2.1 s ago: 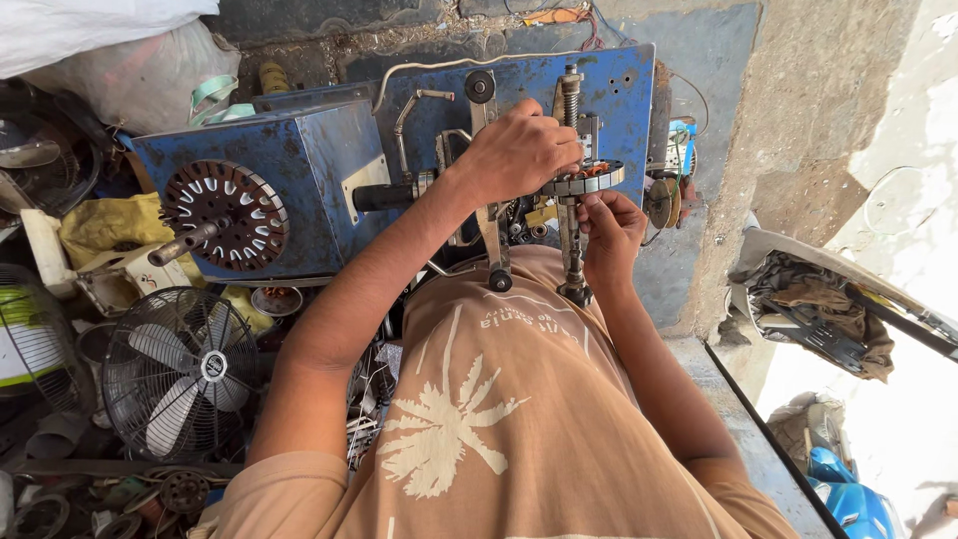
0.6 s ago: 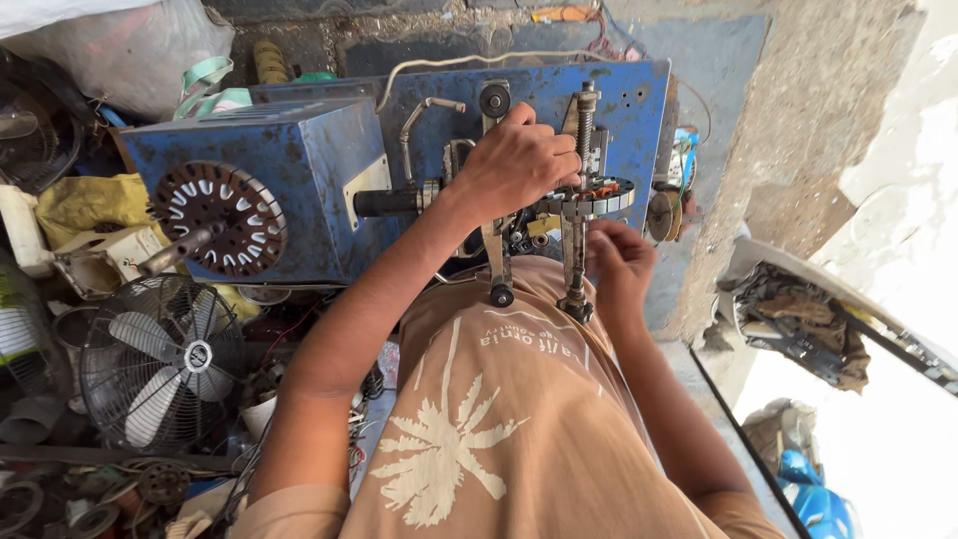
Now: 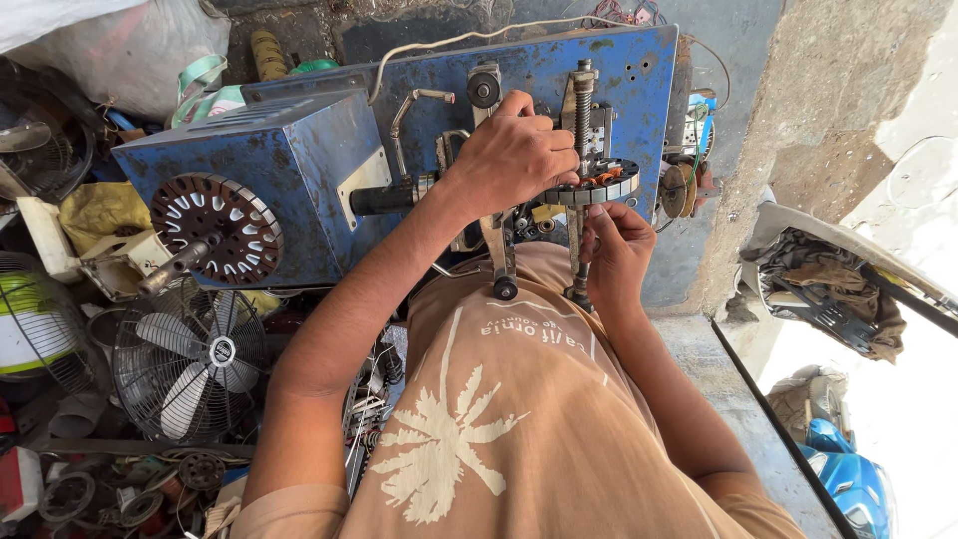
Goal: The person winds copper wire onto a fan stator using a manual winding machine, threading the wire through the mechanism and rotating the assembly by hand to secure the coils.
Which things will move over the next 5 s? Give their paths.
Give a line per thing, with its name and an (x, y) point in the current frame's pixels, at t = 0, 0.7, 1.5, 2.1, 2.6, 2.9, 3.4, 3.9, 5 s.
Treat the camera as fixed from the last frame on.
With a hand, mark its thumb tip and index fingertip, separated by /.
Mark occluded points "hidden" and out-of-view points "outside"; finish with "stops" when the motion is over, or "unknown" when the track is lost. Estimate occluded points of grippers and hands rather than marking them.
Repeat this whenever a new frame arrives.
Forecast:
round fan stator with copper coils: (600, 183) (602, 187) (565, 189) (535, 169) (541, 168) (561, 155) (560, 161) (552, 152) (490, 164)
thin copper wire: (588, 202) (590, 205) (573, 135) (539, 157) (539, 171) (555, 146) (546, 111) hidden hidden
left hand: (576, 188)/(557, 171) (596, 192)/(551, 171) (553, 130)/(545, 120) (507, 205)/(508, 208) (501, 196)/(504, 197) (532, 131)/(527, 132) (521, 63)/(504, 91) (513, 45)/(503, 67) (501, 13)/(499, 17)
right hand: (597, 209)/(592, 215) (595, 208)/(596, 217) (581, 165)/(561, 163) (546, 130)/(541, 138) (530, 204)/(530, 188) (545, 170)/(548, 167) (540, 169)/(547, 172) (609, 133)/(585, 128) (529, 150)/(515, 132)

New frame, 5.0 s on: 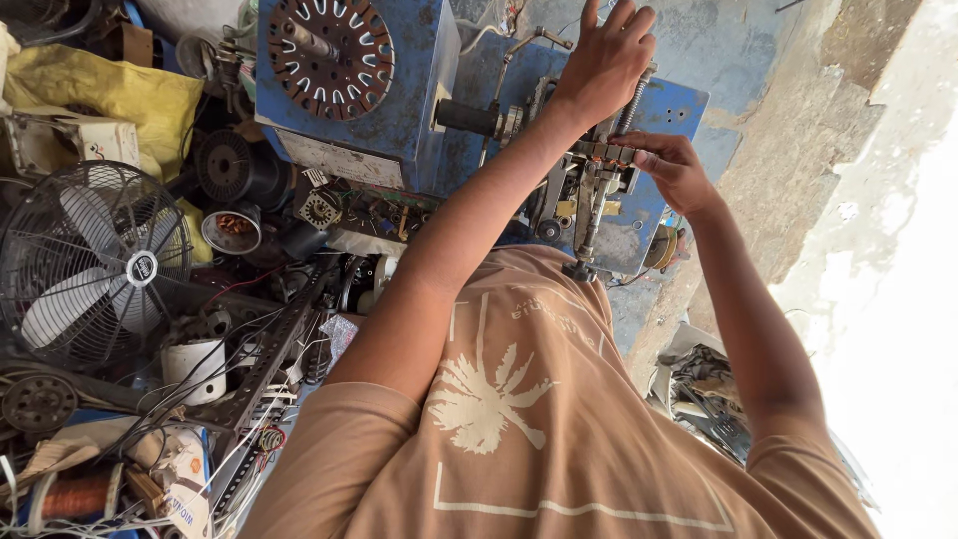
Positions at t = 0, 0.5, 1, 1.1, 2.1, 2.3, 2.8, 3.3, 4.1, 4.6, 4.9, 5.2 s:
round fan stator with copper coils: (611, 153) (607, 157) (611, 180) (604, 182) (594, 170) (596, 168) (610, 130) (602, 175) (566, 181) (569, 184) (567, 187) (562, 189)
left hand: (637, 51)/(635, 53) (628, 64)/(638, 50) (86, 94)/(75, 61) (145, 92)/(154, 61) (206, 111)/(223, 92) (200, 112)/(212, 100) (203, 158)/(173, 150) (391, 238)/(392, 239) (415, 243)/(420, 237) (258, 222)/(264, 220) (150, 148)/(184, 117) (269, 218)/(277, 208)
right hand: (634, 156)/(615, 142) (614, 158)/(599, 141) (660, 123)/(619, 124) (651, 125)/(604, 126) (637, 119)/(611, 121) (643, 117)/(618, 117) (672, 190)/(665, 181) (671, 123)/(643, 120) (560, 144)/(569, 128) stops

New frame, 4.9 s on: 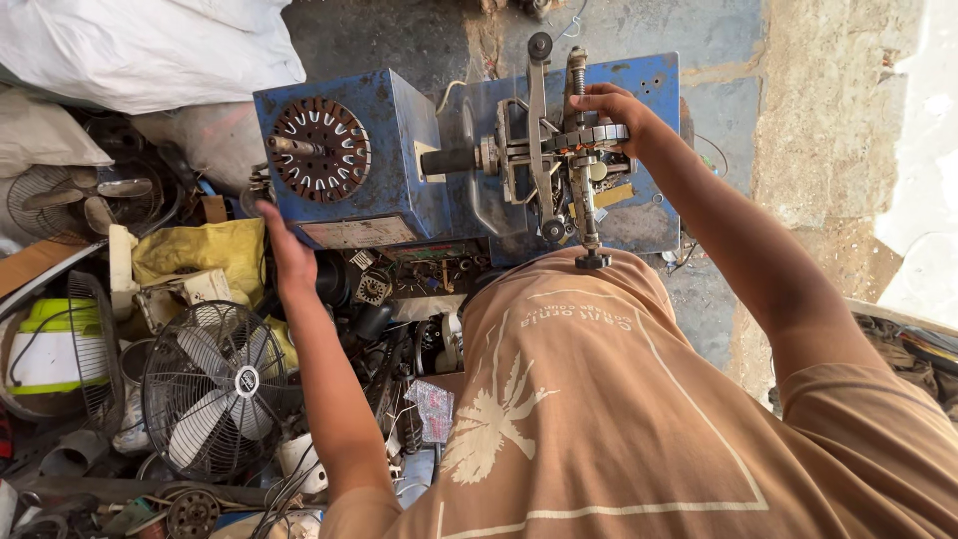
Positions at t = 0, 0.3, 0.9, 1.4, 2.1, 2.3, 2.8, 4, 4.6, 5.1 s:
round fan stator with copper coils: (591, 136) (588, 139) (586, 137) (592, 142) (610, 168) (613, 167) (623, 165) stops
thin copper wire: hidden hidden hidden hidden hidden (609, 153) (609, 175) stops
left hand: (258, 213)/(277, 193) (353, 254)/(359, 249) (461, 242)/(468, 241) (436, 282)/(437, 280) (579, 130)/(588, 128) (572, 143)/(595, 140) (604, 142)/(599, 138) (608, 148)/(606, 143) (609, 144)/(606, 142) (617, 147)/(611, 144)
right hand: (574, 101)/(579, 91) (572, 103)/(578, 94) (577, 105)/(581, 102) (567, 176)/(622, 126) (628, 163)/(635, 148) (648, 160)/(642, 141) (613, 174)/(620, 175) (623, 178)/(627, 181) (611, 178)/(615, 179) (614, 168)/(618, 170)

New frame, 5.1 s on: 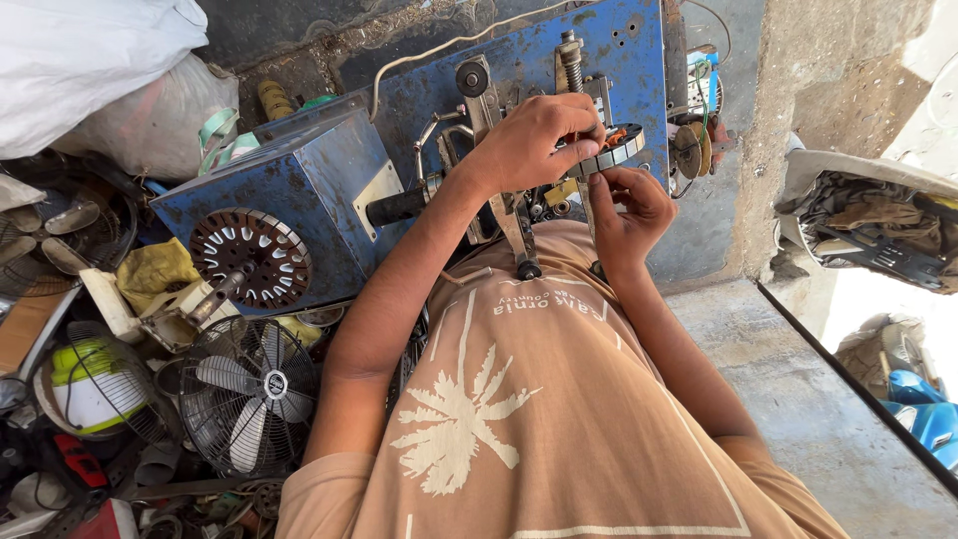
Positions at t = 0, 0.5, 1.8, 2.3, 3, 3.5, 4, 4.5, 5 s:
round fan stator with copper coils: (612, 150) (575, 151) stops
thin copper wire: (600, 156) (594, 145) (588, 128) (591, 136) (598, 132) (607, 133) (608, 103) (582, 85) (565, 89)
left hand: (597, 150)/(590, 145) (583, 115)/(573, 117) (576, 103)/(581, 93) (585, 116)/(590, 104) (589, 79)/(593, 78) (574, 107)/(577, 66) (573, 95)/(566, 73) (600, 113)/(569, 80) (560, 105)/(555, 82)
right hand: (597, 173)/(601, 175) (597, 169)/(599, 170) (593, 173)/(592, 173) (594, 176)/(593, 172) (602, 169)/(600, 168) (629, 160)/(621, 162) (635, 115)/(632, 109) (578, 116)/(563, 102) (560, 103)/(558, 95)

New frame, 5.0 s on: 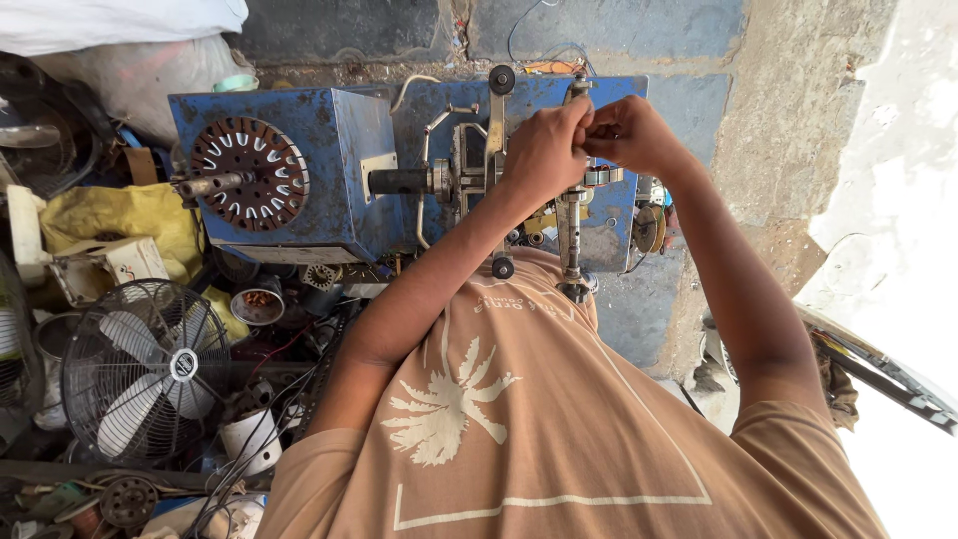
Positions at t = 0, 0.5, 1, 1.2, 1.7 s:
thin copper wire: (587, 136) (578, 151) (588, 161) (591, 166) (591, 156)
left hand: (582, 148)/(581, 127) (570, 155)/(570, 142) (581, 159)/(582, 151) (580, 160)/(588, 162) (589, 146)/(576, 143)
right hand: (581, 148)/(579, 142) (587, 162)/(585, 159) (591, 177)/(591, 171) stops

